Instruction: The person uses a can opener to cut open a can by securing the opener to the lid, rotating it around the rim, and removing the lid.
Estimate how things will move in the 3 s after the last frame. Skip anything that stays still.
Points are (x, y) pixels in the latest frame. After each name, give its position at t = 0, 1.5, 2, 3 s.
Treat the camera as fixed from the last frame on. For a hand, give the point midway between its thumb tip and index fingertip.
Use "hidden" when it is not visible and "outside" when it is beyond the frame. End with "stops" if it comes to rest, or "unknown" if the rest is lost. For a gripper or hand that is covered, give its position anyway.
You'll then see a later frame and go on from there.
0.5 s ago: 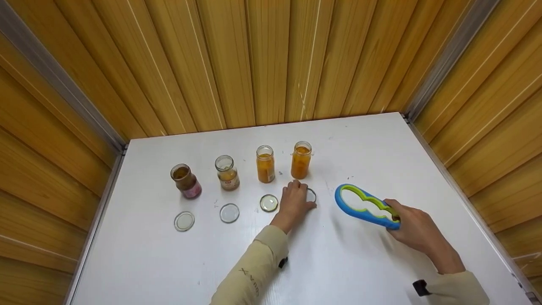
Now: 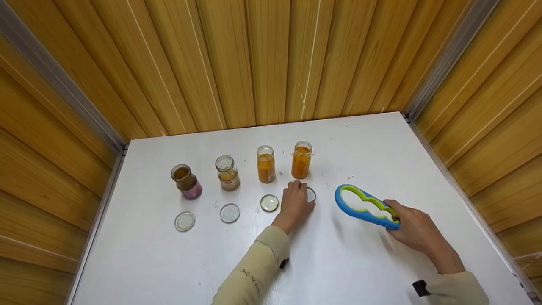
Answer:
blue and green jar opener: (368, 208) (366, 192) (366, 187) (369, 192)
left hand: (315, 197) (292, 199) unknown
right hand: (390, 218) (388, 206) (384, 202) (386, 207)

